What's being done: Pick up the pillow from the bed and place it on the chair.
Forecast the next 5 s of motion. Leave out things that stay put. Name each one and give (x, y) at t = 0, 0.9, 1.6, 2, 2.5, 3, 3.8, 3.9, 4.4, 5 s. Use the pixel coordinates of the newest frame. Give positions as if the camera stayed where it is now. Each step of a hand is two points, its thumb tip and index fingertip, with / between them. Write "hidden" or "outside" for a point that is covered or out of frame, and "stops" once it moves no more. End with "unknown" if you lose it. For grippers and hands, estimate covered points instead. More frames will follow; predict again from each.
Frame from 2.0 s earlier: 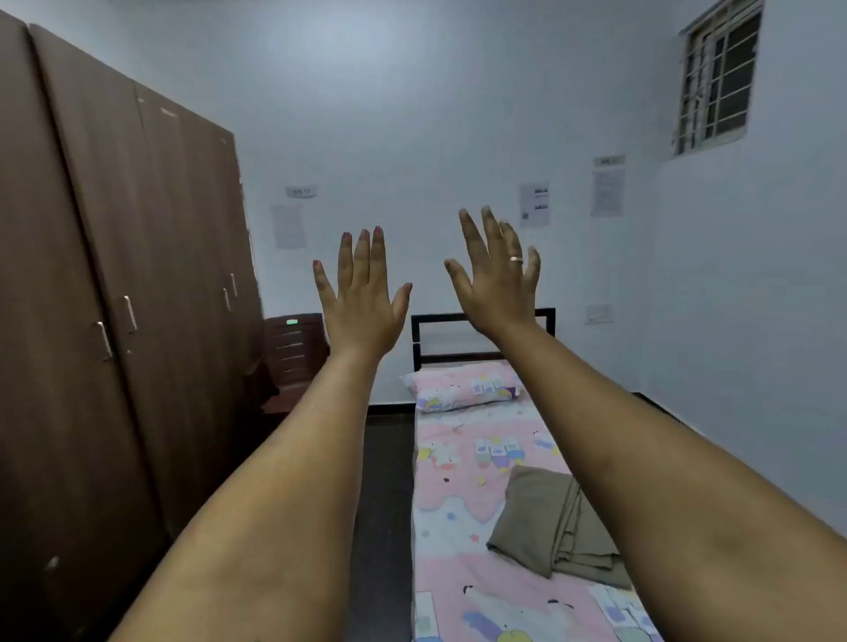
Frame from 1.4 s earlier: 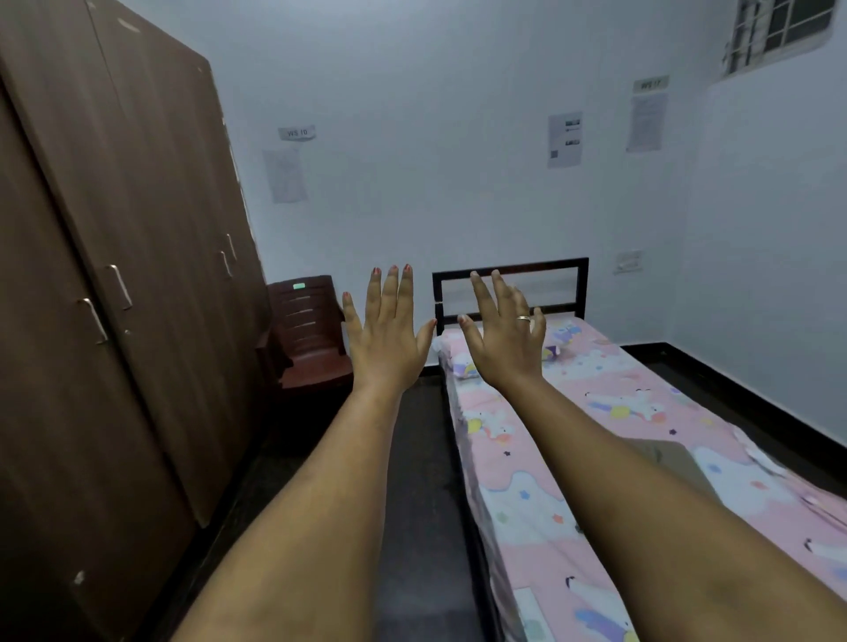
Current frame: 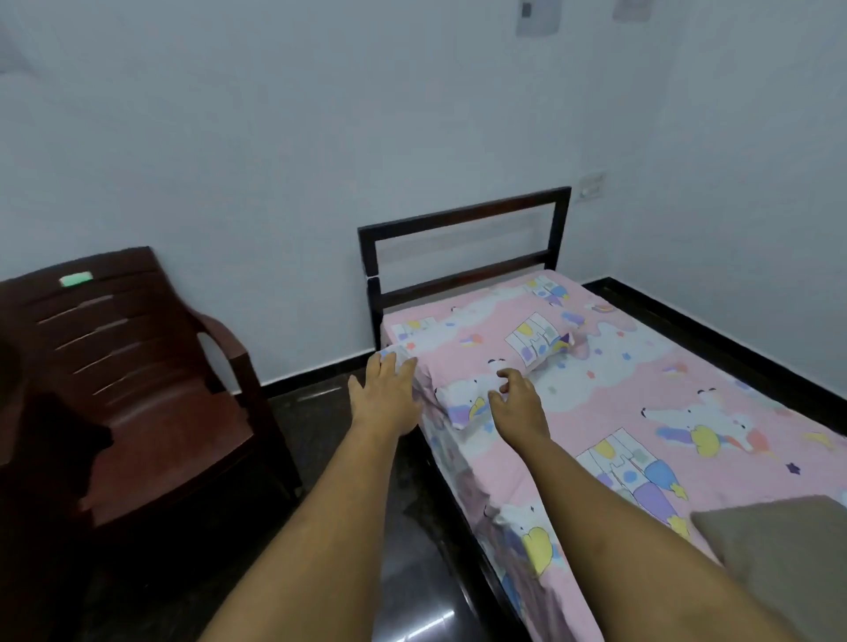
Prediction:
pink and white unicorn-print pillow: (483, 360) (483, 360) (484, 350) (479, 339) (436, 296) (328, 263) (115, 310) (82, 309) (52, 297) (49, 266)
left hand: (420, 397)/(412, 352) (455, 301)/(452, 291) (463, 314)/(450, 325) (461, 298)/(456, 308) (402, 269)/(397, 275) (263, 253)/(263, 266) (69, 253)/(50, 249) (80, 255)/(72, 248) (54, 269)/(59, 264) (19, 238)/(7, 239)
right hand: (495, 391)/(497, 375) (501, 310)/(507, 309) (513, 334)/(526, 354) (512, 321)/(521, 337) (469, 268)/(478, 275) (344, 201)/(350, 209) (169, 286)/(189, 280) (146, 289)/(158, 259) (75, 255)/(80, 257) (33, 219)/(41, 228)

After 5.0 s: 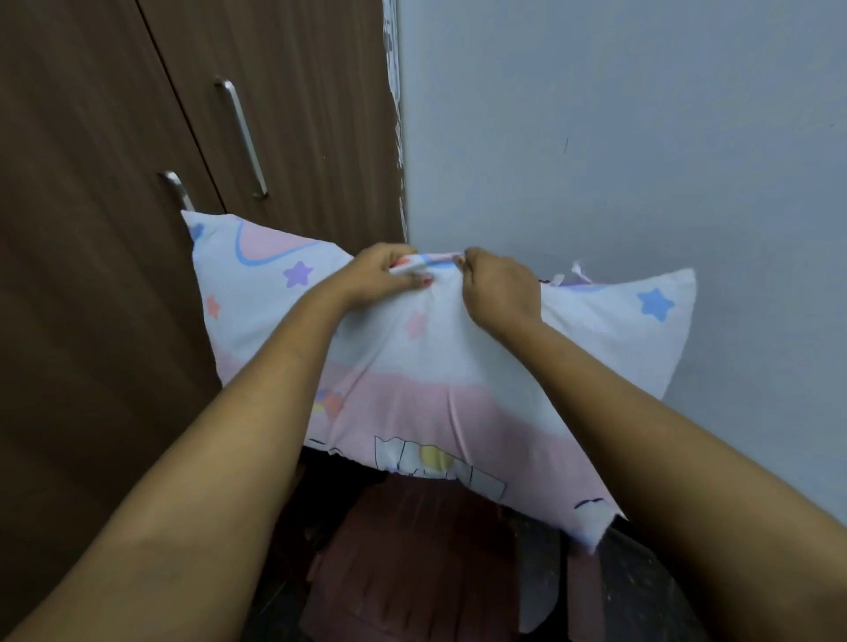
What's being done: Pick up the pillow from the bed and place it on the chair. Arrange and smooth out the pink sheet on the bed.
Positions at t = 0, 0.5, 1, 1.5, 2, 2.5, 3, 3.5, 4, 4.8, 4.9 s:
pink and white unicorn-print pillow: (430, 377) (432, 377) (433, 388) (429, 394) (404, 396) (404, 396) hidden hidden hidden hidden hidden
left hand: (432, 281)/(415, 282) (422, 334)/(419, 307) (431, 343)/(421, 321) (443, 342)/(447, 318) (546, 407)/(554, 374) outside unknown
right hand: (468, 254)/(470, 265) (490, 299)/(494, 312) (464, 342)/(470, 325) (467, 354)/(474, 332) (565, 412)/(578, 383) outside unknown

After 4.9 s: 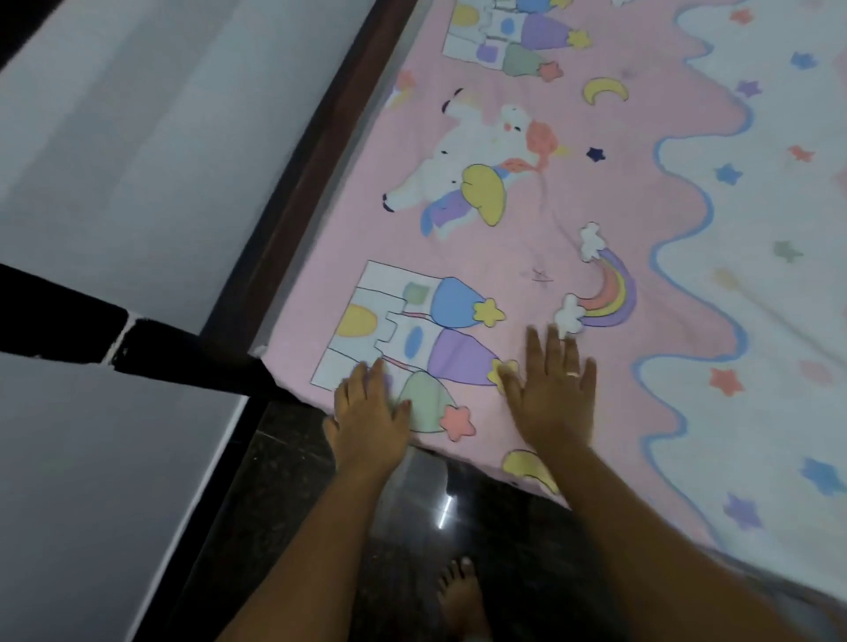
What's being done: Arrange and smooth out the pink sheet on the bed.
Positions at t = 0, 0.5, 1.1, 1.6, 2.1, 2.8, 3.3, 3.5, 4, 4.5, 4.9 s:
pink unicorn-print bed sheet: (622, 252) (591, 237) (574, 268) (639, 274) (720, 313) outside outside outside outside outside outside
left hand: (405, 395)/(377, 353) (319, 319)/(296, 314) (284, 346)/(286, 285) (537, 384)/(513, 335) (795, 474)/(739, 416) outside outside outside outside outside outside
right hand: (506, 366)/(527, 338) (435, 302)/(454, 274) (337, 353)/(342, 318) (614, 382)/(619, 354) (839, 464)/(841, 429) outside outside outside outside outside outside

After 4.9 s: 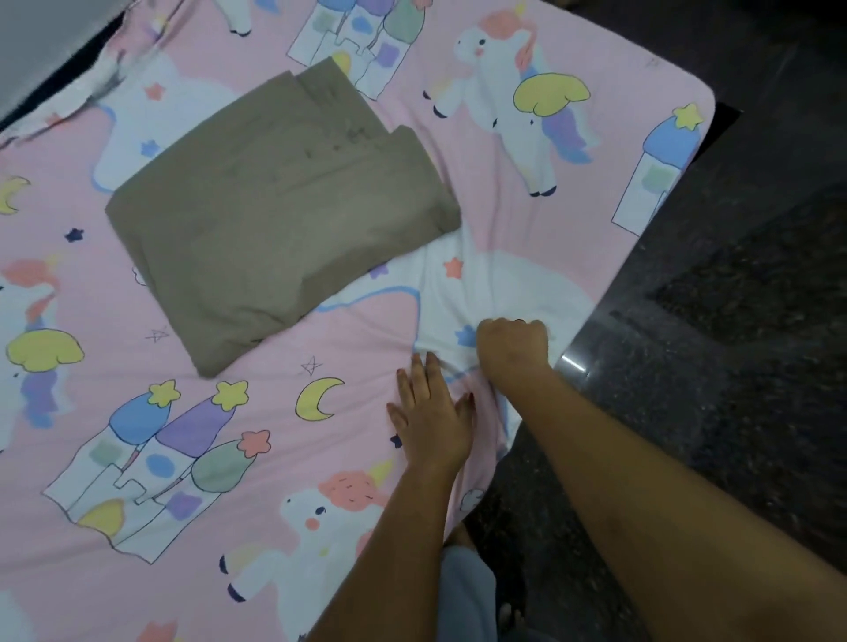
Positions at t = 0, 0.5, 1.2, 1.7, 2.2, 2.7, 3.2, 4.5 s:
pink unicorn-print bed sheet: (232, 390) (227, 417) (282, 398) (328, 362) (353, 335) (392, 288) (445, 246) (477, 166)
left hand: (465, 387)/(426, 350) (465, 366)/(433, 334) (495, 315)/(460, 286) (537, 272)/(491, 253) (556, 258)/(525, 226) (590, 237)/(566, 200) (617, 212)/(583, 181) (602, 143)/(570, 114)
right hand: (499, 336)/(492, 335) (488, 297)/(508, 282) (562, 222)/(563, 219) (565, 235)/(574, 228) (608, 182)/(620, 191) (627, 178)/(622, 180) (631, 181)/(622, 187) (660, 90)/(656, 82)

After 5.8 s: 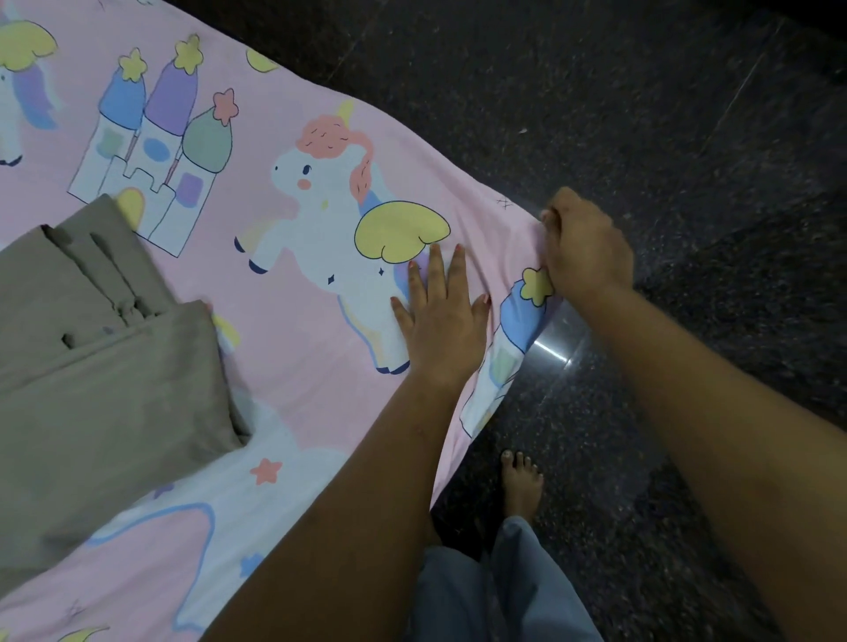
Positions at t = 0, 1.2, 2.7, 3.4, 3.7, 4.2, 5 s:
pink unicorn-print bed sheet: (278, 344) (285, 346) (300, 321) (300, 307) stops
left hand: (479, 290)/(453, 243) (538, 313)/(524, 250) (572, 267)/(554, 228) (567, 266)/(551, 224) (573, 264)/(552, 212) (573, 269)/(554, 211) (569, 259)/(551, 200)
right hand: (552, 208)/(557, 217) (598, 244)/(592, 262) (550, 281)/(535, 286) (560, 296)/(556, 303) (539, 338)/(568, 321) (535, 305)/(529, 313) (543, 308)/(540, 323)

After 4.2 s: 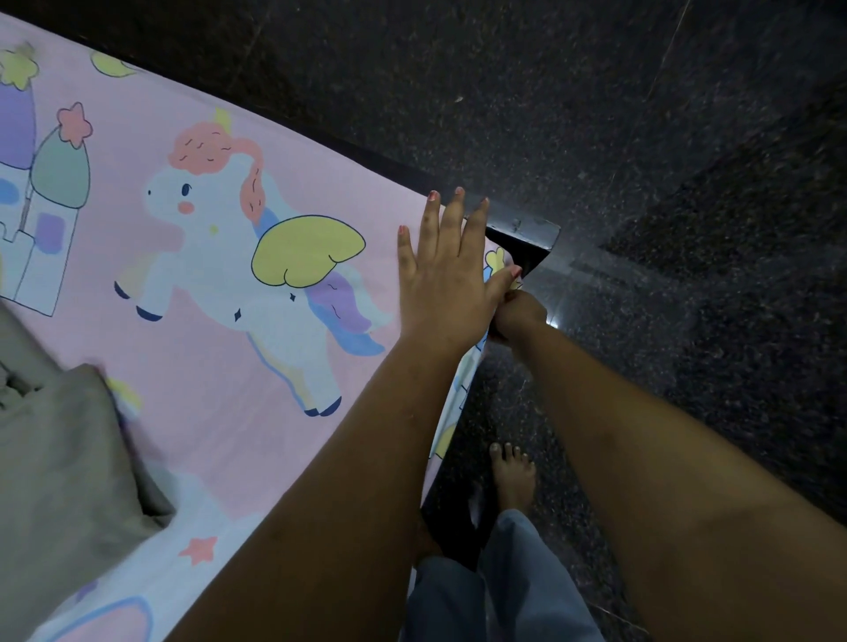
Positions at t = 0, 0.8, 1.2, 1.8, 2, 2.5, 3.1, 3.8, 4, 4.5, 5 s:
pink unicorn-print bed sheet: (205, 351) (198, 359) (144, 386) (123, 394) (98, 385) (29, 346) (11, 329) outside outside outside outside
left hand: (510, 258)/(479, 192) (502, 247)/(471, 181) (310, 273)/(263, 241) (267, 330)/(216, 303) (217, 327)/(164, 299) (119, 334)/(59, 329) (145, 182)/(91, 244) (121, 102)/(93, 185) outside outside outside
right hand: (488, 295)/(484, 303) (492, 300)/(493, 317) (356, 208)/(354, 185) (300, 195)/(292, 142) (207, 299)/(188, 262) (123, 223)/(105, 206) (75, 126)/(32, 123) (78, 130)/(52, 160) outside outside outside

